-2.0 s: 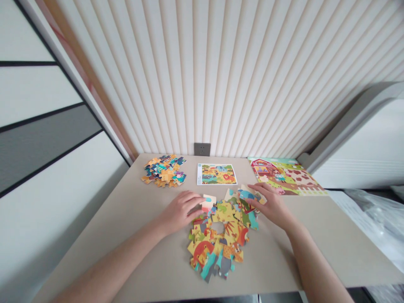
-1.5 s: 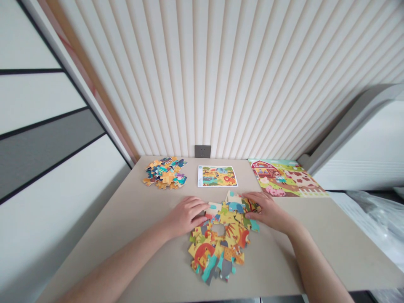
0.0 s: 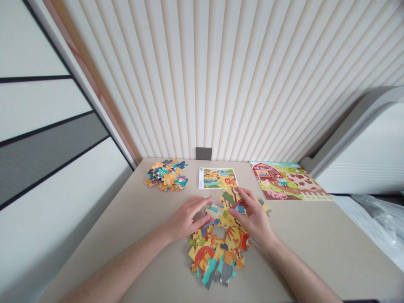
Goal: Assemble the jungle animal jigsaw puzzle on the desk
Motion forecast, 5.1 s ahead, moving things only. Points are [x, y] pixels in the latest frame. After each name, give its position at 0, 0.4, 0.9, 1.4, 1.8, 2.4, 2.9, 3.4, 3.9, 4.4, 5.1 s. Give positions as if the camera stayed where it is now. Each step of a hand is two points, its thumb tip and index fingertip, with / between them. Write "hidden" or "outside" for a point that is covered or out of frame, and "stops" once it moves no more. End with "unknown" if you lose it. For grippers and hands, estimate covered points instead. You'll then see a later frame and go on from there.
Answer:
teal puzzle piece with grey oval: [227, 272] [227, 272] [227, 272] [227, 272] [227, 272] [227, 272] [227, 272] [228, 292] [195, 275] [194, 275] [194, 272]
red lion mane puzzle piece: [204, 256] [204, 256] [204, 256] [204, 256] [206, 247] [209, 246] [212, 248] [213, 247] [187, 239] stops
light blue elephant puzzle piece: hidden hidden hidden hidden hidden [181, 209] [180, 220] [182, 236] stops
left hand: [209, 218]/[215, 200] [208, 220]/[214, 201] [196, 247]/[206, 227] [185, 232]/[199, 207] [180, 224]/[193, 205] [183, 199]/[176, 210] [184, 207]/[170, 217] outside/[230, 274] [190, 271]/[198, 261] [188, 268]/[198, 254] [185, 267]/[197, 253]
right hand: [232, 209]/[236, 186] [224, 217]/[222, 195] [245, 210]/[238, 197] [217, 261]/[204, 246] [215, 262]/[203, 239] [221, 250]/[213, 240] [235, 239]/[226, 235] [246, 294]/[236, 273] [264, 279]/[256, 258] [274, 267]/[266, 250] [244, 257]/[242, 240]

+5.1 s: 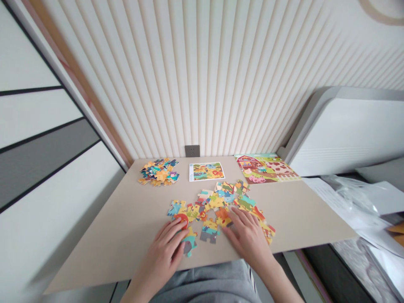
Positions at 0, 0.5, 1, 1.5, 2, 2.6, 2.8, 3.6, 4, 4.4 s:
yellow puzzle piece: [216, 201] [218, 203] [207, 205] [201, 209] [204, 211] [196, 210] [197, 210] [197, 212] [197, 214] [196, 209]
orange puzzle piece: [223, 216] [228, 224] [232, 226] [234, 225] [262, 211] hidden hidden hidden hidden hidden
left hand: [181, 244]/[190, 232] [216, 211]/[218, 198] [208, 213]/[214, 194] [199, 218]/[207, 200] [208, 220]/[212, 201] [198, 218]/[204, 199] [199, 218]/[204, 199] [200, 218]/[206, 200] [201, 224]/[207, 203] [200, 217]/[204, 199]
right hand: [229, 229]/[227, 216] [236, 235]/[228, 220] [243, 237]/[231, 224] [244, 234]/[235, 219] [263, 215]/[260, 203] [222, 199]/[219, 187] [221, 203]/[217, 190] [262, 211]/[260, 199] [220, 198]/[217, 190] [227, 200]/[220, 189]

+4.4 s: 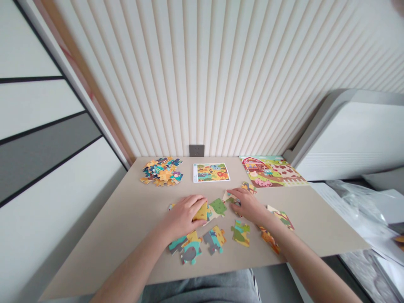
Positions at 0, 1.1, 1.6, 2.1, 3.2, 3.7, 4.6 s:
yellow puzzle piece: [201, 212] [199, 205] [191, 197] [180, 200] [163, 222] stops
left hand: [205, 221]/[209, 202] [203, 211]/[205, 195] [196, 202]/[196, 186] [184, 207]/[185, 189] [169, 227]/[160, 207] [169, 227]/[164, 209] [170, 229]/[168, 209]
right hand: [233, 204]/[226, 192] [275, 211]/[273, 202] [261, 207]/[261, 194] [265, 210]/[265, 200] [258, 219]/[255, 207] [242, 242]/[238, 226] [213, 224]/[211, 207]

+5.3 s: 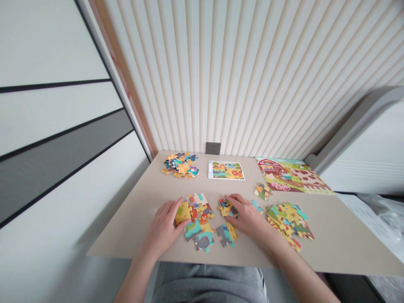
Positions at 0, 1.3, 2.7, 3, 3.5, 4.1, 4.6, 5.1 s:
red lion mane puzzle piece: [193, 213] [193, 213] [193, 213] [196, 212] [205, 209] [207, 208] stops
yellow puzzle piece: [182, 213] [181, 209] [174, 205] [175, 206] [176, 206] [175, 207] [182, 211] [188, 219]
teal and grey river puzzle piece: [193, 229] [193, 229] [193, 229] [193, 229] [193, 229] [196, 224] [219, 199] [214, 206]
white puzzle piece with teal stripe: [199, 199] [199, 199] hidden [209, 194] [216, 191] stops
left hand: [187, 218]/[184, 198] [185, 215]/[181, 198] [179, 210]/[172, 194] [180, 211]/[173, 195] [180, 211]/[175, 196] [180, 211]/[174, 195] [186, 218]/[182, 198] [190, 227]/[190, 205]
right hand: [229, 217]/[223, 198] [225, 217]/[221, 206] [202, 218]/[196, 209] [202, 219]/[196, 209] [202, 222]/[199, 211] [196, 239]/[194, 216] [218, 202]/[221, 192] [218, 202]/[217, 198]

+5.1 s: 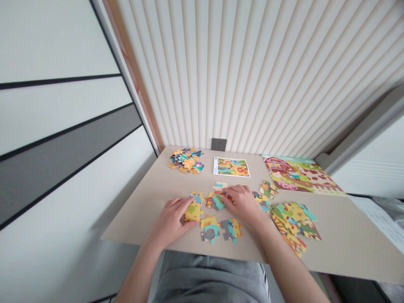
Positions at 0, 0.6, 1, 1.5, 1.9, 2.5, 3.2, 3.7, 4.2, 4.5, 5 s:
teal puzzle piece with grey oval: [210, 233] [210, 233] [210, 233] [200, 239] [196, 241] [192, 210] stops
grey, teal and yellow puzzle piece: [230, 229] [230, 229] [230, 229] [230, 229] [230, 229] [223, 228] [207, 220] stops
yellow puzzle piece: [193, 212] [191, 209] [190, 204] [186, 206] [186, 206] hidden hidden hidden hidden hidden hidden
teal and grey river puzzle piece: [218, 201] [215, 208] [216, 215] [203, 205] [194, 206] hidden hidden hidden hidden hidden hidden
left hand: [195, 220]/[195, 199] [193, 217]/[195, 199] [191, 211]/[192, 195] [202, 247]/[206, 220] [199, 249]/[200, 222] [191, 213]/[189, 194] stops
right hand: [222, 197]/[221, 194] [212, 219]/[212, 201] [220, 226]/[214, 202] [210, 214]/[203, 196] [213, 221]/[208, 207] [222, 239]/[218, 216] [291, 234]/[288, 225] [307, 236]/[310, 228] [314, 244]/[321, 232] [311, 241]/[318, 229] [298, 229]/[303, 219]

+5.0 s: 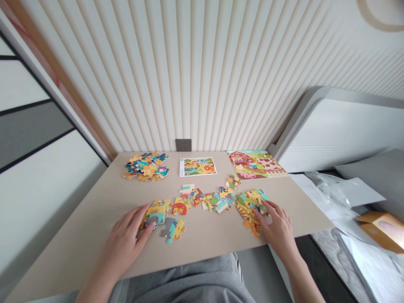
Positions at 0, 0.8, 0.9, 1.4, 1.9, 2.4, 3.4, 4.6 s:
right hand: [257, 212]/[260, 202] [245, 208]/[247, 194] [245, 208]/[246, 194] [240, 209]/[240, 194] [230, 210]/[230, 192] [248, 212]/[249, 196] [221, 215]/[218, 206] [214, 225]/[210, 221]

